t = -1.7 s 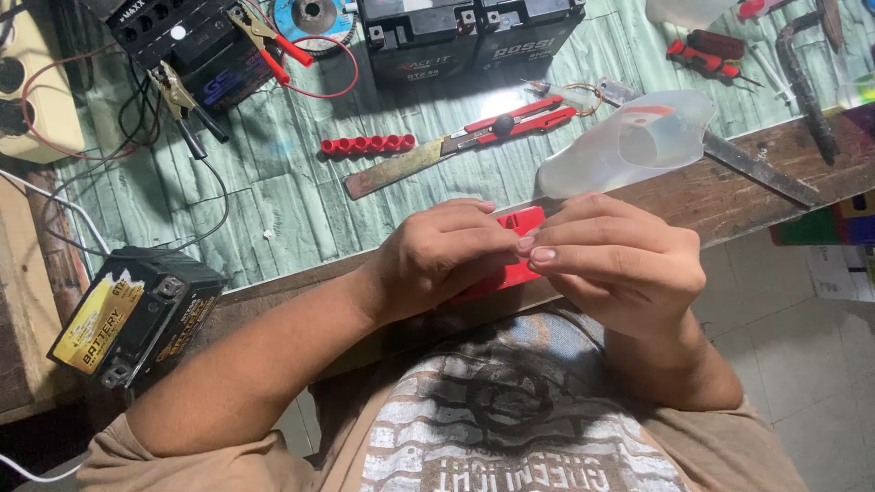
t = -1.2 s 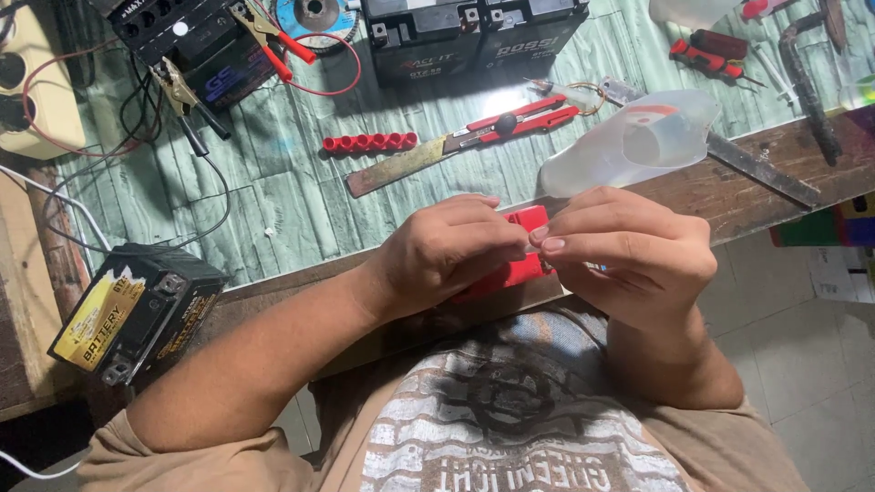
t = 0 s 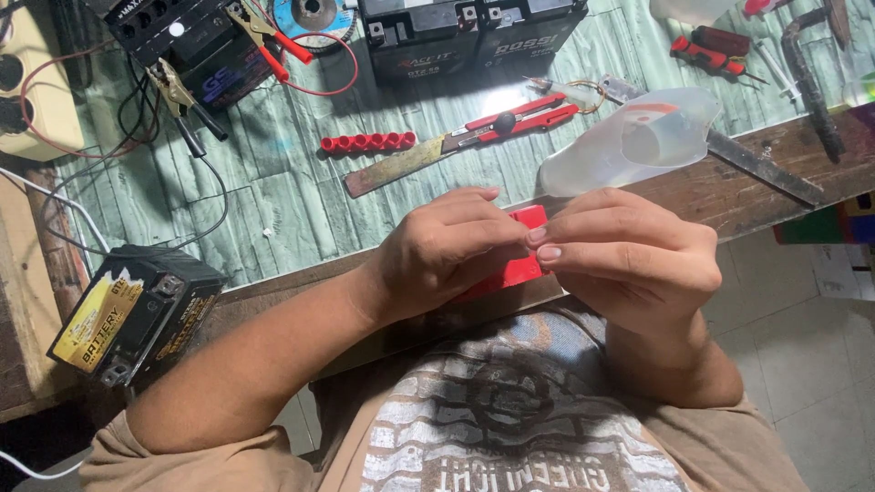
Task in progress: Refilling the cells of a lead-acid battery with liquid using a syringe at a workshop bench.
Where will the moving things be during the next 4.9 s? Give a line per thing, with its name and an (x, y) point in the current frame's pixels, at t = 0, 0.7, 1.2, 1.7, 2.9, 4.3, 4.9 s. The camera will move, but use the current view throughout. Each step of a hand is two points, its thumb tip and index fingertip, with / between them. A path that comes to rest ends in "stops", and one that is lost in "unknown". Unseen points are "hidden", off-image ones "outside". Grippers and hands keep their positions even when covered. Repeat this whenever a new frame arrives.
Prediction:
right hand: (534, 267)/(542, 252) (541, 267)/(542, 250) (541, 262)/(535, 249) (531, 263)/(528, 249) (541, 253)/(541, 239) (546, 258)/(553, 242) (547, 258)/(564, 242)

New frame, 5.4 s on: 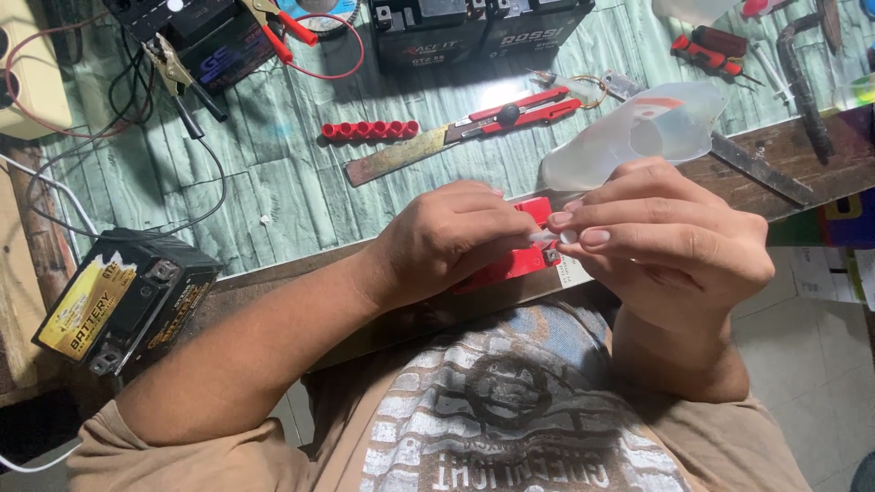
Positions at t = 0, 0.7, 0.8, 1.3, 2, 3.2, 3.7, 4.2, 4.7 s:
thin clear syringe with white plunger: (547, 236) (548, 236) (548, 237) (549, 237) (551, 237) (554, 238) (557, 232) (559, 231) (681, 229)
left hand: (520, 246)/(534, 230) (520, 243)/(532, 229) (519, 243)/(532, 229) (522, 247)/(531, 231) (524, 248)/(534, 228) (525, 249)/(533, 228) (528, 244)/(534, 228) (519, 239)/(533, 225) (500, 220)/(517, 199)
right hand: (561, 250)/(582, 233) (566, 249)/(595, 237) (565, 250)/(600, 239) (568, 248)/(607, 239) (578, 249)/(622, 240) (593, 237)/(639, 253) (584, 230)/(610, 225) (531, 250)/(617, 217) (627, 228)/(866, 239)

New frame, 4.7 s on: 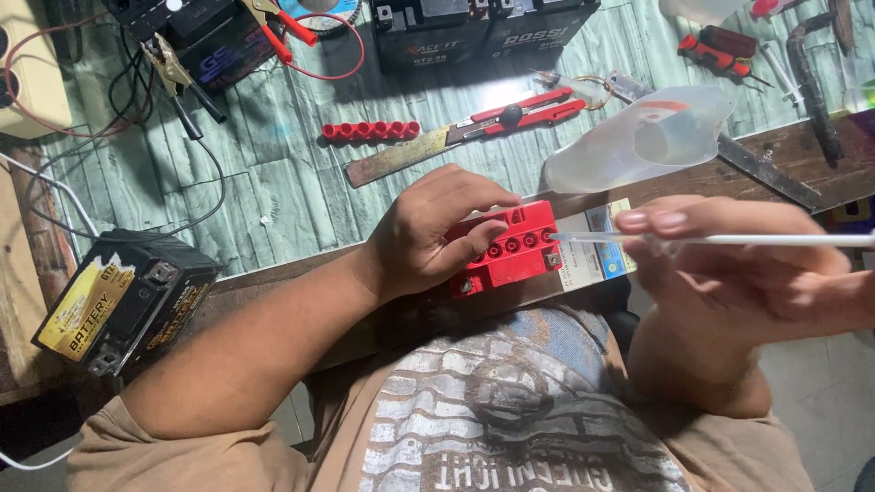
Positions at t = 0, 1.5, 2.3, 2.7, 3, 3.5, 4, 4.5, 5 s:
thin clear syringe with white plunger: (684, 239) (785, 139) (813, 176) (618, 236) (573, 237) (549, 238) (533, 241) (528, 239) (526, 238)
left hand: (500, 226)/(517, 203) (489, 216)/(509, 206) stops
right hand: (629, 235)/(874, 258) (805, 132)/outside outside (638, 235)/(700, 237) (586, 232)/(632, 235) (565, 246)/(602, 237) (543, 258)/(571, 245) (536, 257)/(562, 239) (535, 255)/(560, 236)

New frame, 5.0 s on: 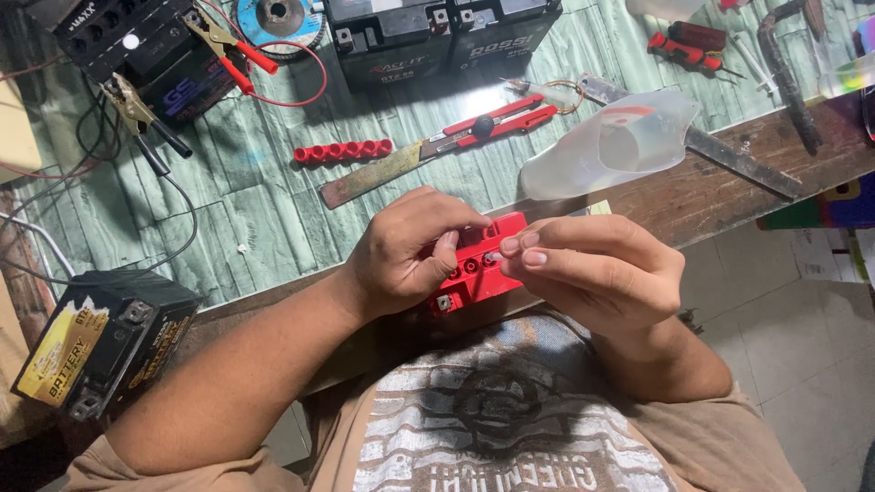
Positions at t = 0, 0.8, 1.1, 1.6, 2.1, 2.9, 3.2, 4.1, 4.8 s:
thin clear syringe with white plunger: (496, 257) (489, 258) (488, 259) (501, 254) (505, 263) (511, 263) (515, 260) stops
left hand: (456, 233)/(484, 226) (456, 232)/(485, 224) (456, 232)/(484, 227) (491, 266)/(505, 251) (485, 273)/(506, 258) stops
right hand: (507, 272)/(529, 254) (503, 273)/(511, 251) (501, 275)/(509, 251) (516, 267)/(510, 253) (520, 281)/(517, 258) (527, 280)/(529, 262) (528, 279)/(539, 258) (535, 278)/(549, 264) (541, 279)/(556, 265)

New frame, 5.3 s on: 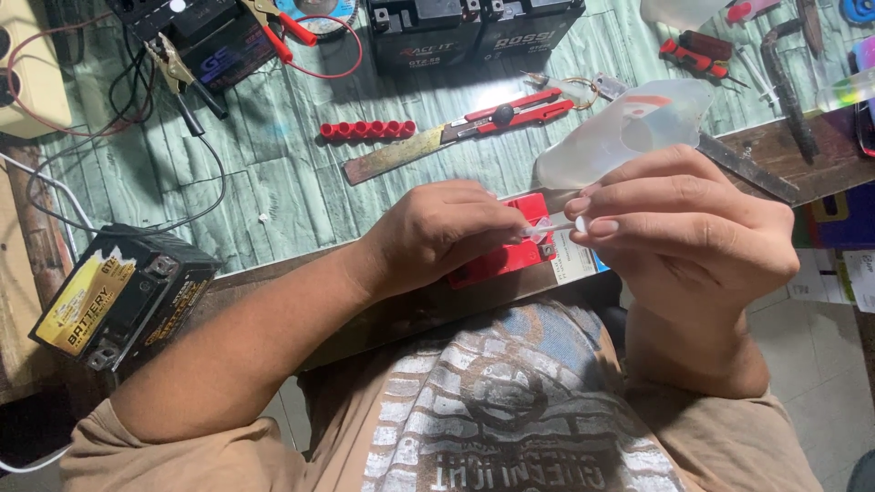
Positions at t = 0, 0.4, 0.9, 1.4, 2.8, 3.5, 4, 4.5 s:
thin clear syringe with white plunger: (547, 228) (548, 228) (550, 228) (552, 229) (783, 141) (742, 125) (718, 130) (749, 192)
left hand: (513, 245)/(527, 228) (511, 241)/(525, 228) (511, 243)/(524, 229) (512, 243)/(525, 230) (449, 178)/(457, 112) (452, 174)/(469, 125) (454, 176)/(471, 127) (448, 176)/(478, 132)
right hand: (576, 233)/(595, 226) (583, 234)/(604, 225) (595, 226)/(608, 225) (594, 235)/(625, 221) outside (874, 115)/(847, 124) (823, 116)/(845, 103) (849, 277)/(843, 292)

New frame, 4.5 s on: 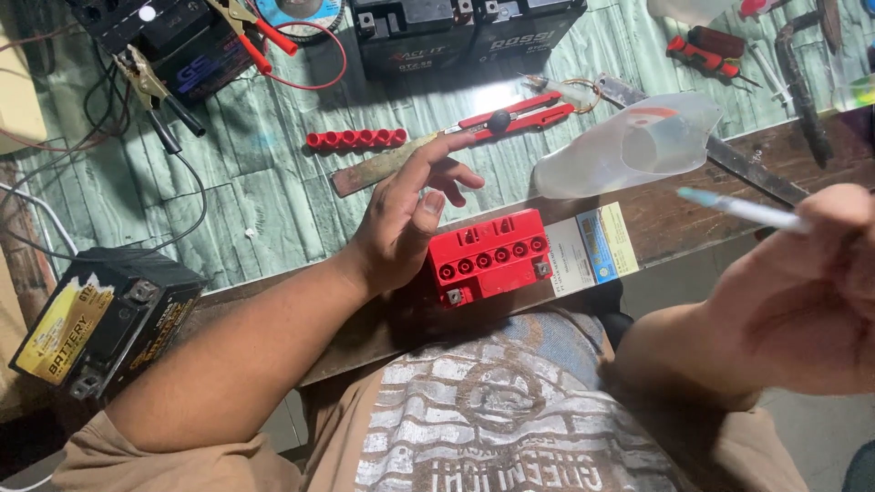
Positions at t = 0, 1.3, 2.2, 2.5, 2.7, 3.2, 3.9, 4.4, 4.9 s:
thin clear syringe with white plunger: (759, 213) hidden (518, 261) (539, 274) (556, 286) (553, 297) (551, 305) (529, 278) (542, 273)
small red-topped battery: (489, 257) (488, 255) (490, 255) (496, 256) (501, 264) (506, 274) (506, 273) (503, 264) (499, 261)
left hand: (435, 199)/(469, 145) (475, 222)/(500, 217) (470, 236)/(506, 213) (475, 254)/(509, 218) (477, 256)/(513, 223) (491, 274)/(524, 241) (491, 269)/(522, 242) (482, 255)/(515, 224) (495, 253)/(525, 235)
right hand: (864, 312)/(856, 324) (551, 260)/(521, 258) (551, 287)/(517, 288) (580, 300)/(567, 296) (599, 320)/(590, 298) (590, 333)/(591, 322) (560, 327)/(572, 314) (553, 307)/(557, 290) (547, 298)/(551, 263)

